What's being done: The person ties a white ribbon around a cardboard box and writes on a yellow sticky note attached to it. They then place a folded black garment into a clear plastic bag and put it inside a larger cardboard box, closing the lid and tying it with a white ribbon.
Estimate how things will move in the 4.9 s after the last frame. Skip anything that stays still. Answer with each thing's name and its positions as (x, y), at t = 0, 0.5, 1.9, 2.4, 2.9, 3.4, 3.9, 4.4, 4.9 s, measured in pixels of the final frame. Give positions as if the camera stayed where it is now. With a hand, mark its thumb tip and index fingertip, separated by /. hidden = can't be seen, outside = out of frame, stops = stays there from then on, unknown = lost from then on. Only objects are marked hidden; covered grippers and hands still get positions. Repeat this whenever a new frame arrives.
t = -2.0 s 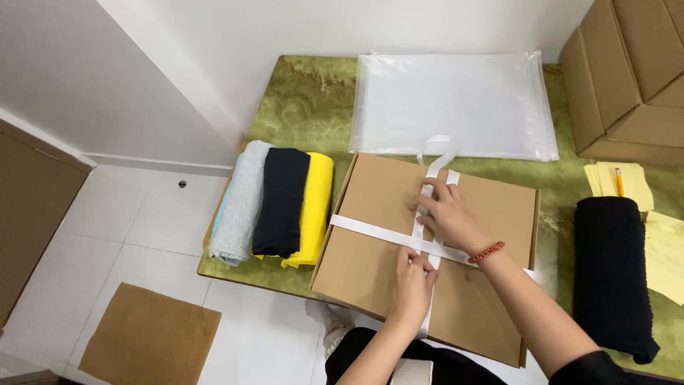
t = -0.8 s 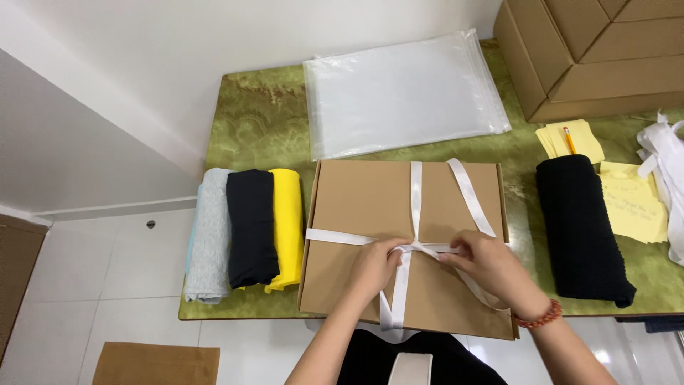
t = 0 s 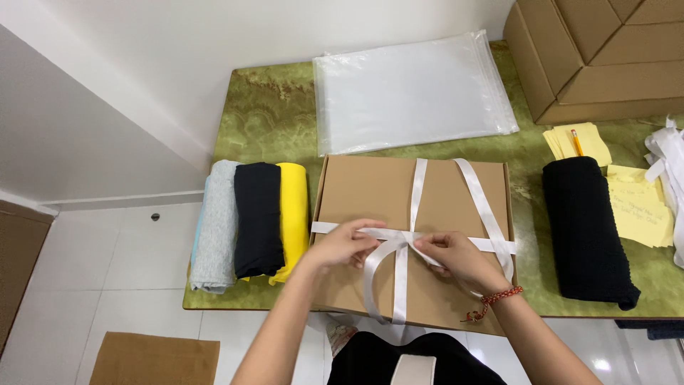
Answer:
white ribbon: (408, 237) (409, 239) (401, 233) (397, 233) (400, 226) (403, 231) (406, 223) stops
left hand: (373, 241)/(383, 226) (410, 269)/(392, 259) (370, 229)/(361, 230) (362, 227)/(354, 235) (359, 182)/(355, 190) (367, 185)/(372, 195) (407, 228)/(419, 230) (416, 221)/(417, 230) (409, 208)/(426, 214)
right hand: (418, 247)/(416, 251) (413, 252)/(414, 268) (463, 240)/(467, 268) (424, 245)/(410, 259) (454, 219)/(448, 246) (448, 227)/(439, 242) (412, 230)/(395, 216) (410, 238)/(395, 219) (423, 229)/(435, 227)

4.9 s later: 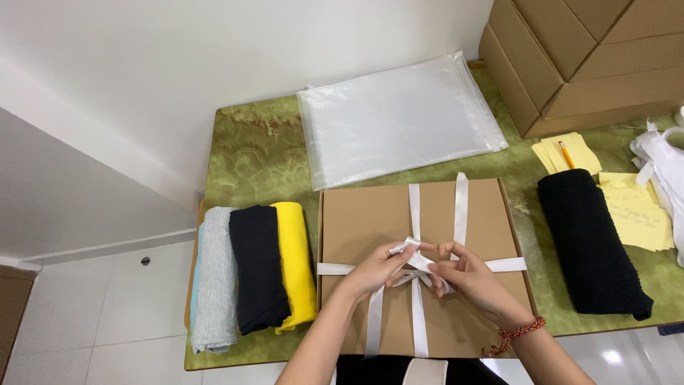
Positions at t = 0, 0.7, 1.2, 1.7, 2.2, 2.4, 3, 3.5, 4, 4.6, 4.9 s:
white ribbon: (416, 264) (420, 263) (422, 262) (418, 256) (409, 256) (408, 251) (409, 256) (411, 257) (409, 256) (409, 255) (402, 257)
left hand: (415, 247)/(432, 250) (407, 270)/(419, 265) (406, 273)/(414, 270) (406, 261)/(416, 257) (341, 243)/(344, 245) (337, 244)/(338, 241) (372, 266)/(377, 254) (380, 273)/(367, 288) (363, 245)/(363, 245) (368, 260)/(365, 257) (373, 279)/(362, 257)
right hand: (431, 266)/(443, 262) (437, 265)/(434, 250) (421, 265)/(420, 261) (449, 250)/(446, 252) (498, 248)/(493, 250) (502, 254)/(498, 261) (447, 253)/(448, 223) (448, 320)/(468, 325) (430, 289)/(432, 284) (429, 269)/(428, 253) (405, 261)/(406, 254)

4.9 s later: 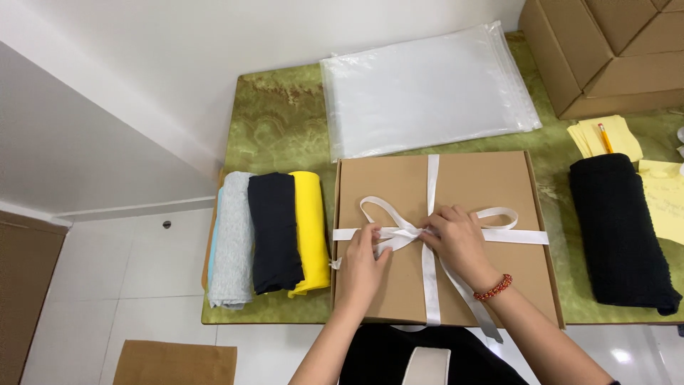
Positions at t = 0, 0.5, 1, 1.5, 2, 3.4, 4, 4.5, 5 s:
yellow pencil: (606, 139) (606, 139) (606, 139) (606, 139) (606, 139) (648, 115) (620, 161) stops
left hand: (388, 252)/(379, 230) (396, 256)/(382, 234) (392, 243)/(385, 242) (387, 226)/(381, 212) (394, 211)/(393, 197) (596, 198)/(600, 195) (583, 192)/(585, 189) (577, 197)/(580, 193) (574, 197)/(578, 193)
right hand: (422, 237)/(424, 230) (421, 231)/(427, 229) (443, 219)/(446, 216) (467, 236)/(474, 215) (503, 240)/(515, 223) (644, 128)/(627, 128) (578, 164)/(606, 149) (601, 161)/(604, 163) (580, 160)/(602, 161)

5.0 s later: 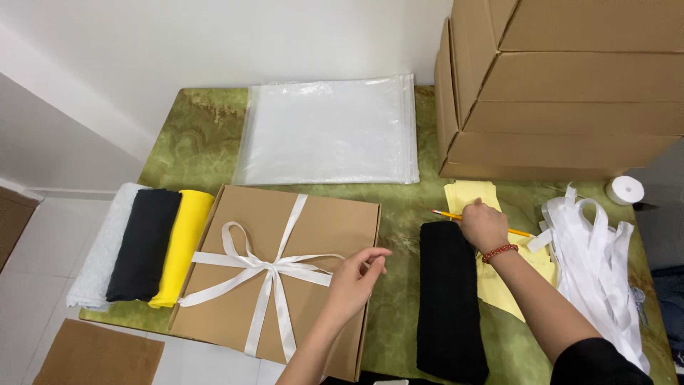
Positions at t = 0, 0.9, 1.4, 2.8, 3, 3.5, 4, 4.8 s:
yellow pencil: (484, 224) (510, 194) (397, 245) (407, 221) (382, 235) (340, 238) (344, 245) (346, 246)
yellow sticky note: (470, 196) (480, 180) (343, 232) (323, 223) (321, 225) (318, 225) (322, 222) (324, 225)
left hand: (381, 260)/(391, 257) (375, 258)/(385, 255) (337, 235)/(322, 220) (313, 230)/(309, 192) stops
right hand: (454, 219)/(474, 223) (495, 183)/(500, 180) (387, 242)/(359, 240) (398, 211)/(388, 225) (419, 223)/(377, 219) (322, 222)/(325, 211) (323, 230)/(321, 223) (325, 229)/(323, 222)

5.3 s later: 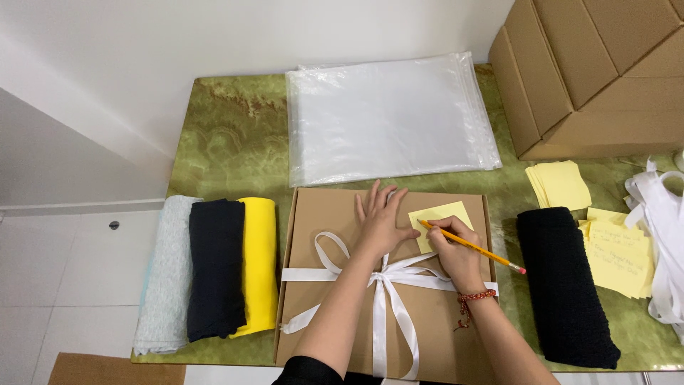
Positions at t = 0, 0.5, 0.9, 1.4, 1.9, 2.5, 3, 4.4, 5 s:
yellow pencil: (471, 246) (473, 246) (476, 247) (482, 244) (481, 246) (485, 246) (485, 250) stops
right hand: (435, 228)/(430, 223) (437, 228)/(432, 222) (441, 228)/(436, 222) (446, 218)/(440, 208) (439, 224)/(439, 221) (444, 224)/(442, 222) (445, 226)/(444, 225) (449, 221)/(448, 220) (452, 224)/(452, 222)

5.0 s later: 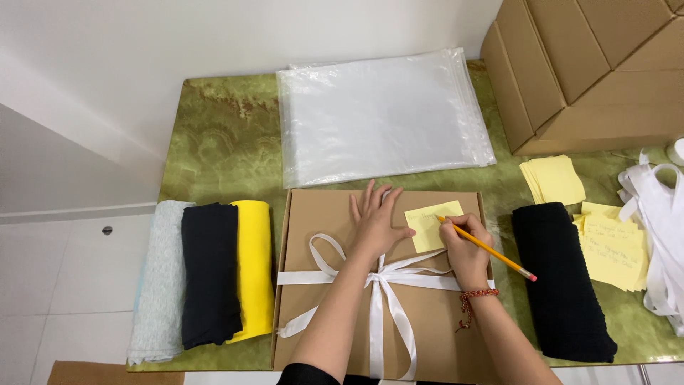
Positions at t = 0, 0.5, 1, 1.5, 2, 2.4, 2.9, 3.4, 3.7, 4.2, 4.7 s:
right hand: (448, 223)/(448, 220) (446, 218)/(445, 217) (451, 221)/(450, 218) (457, 222)/(456, 219) (458, 220)/(456, 218) (457, 220)/(456, 216) (463, 221)/(462, 217) (466, 220)/(465, 217) (464, 220)/(464, 218) (467, 221)/(466, 218) (431, 231)/(431, 229)

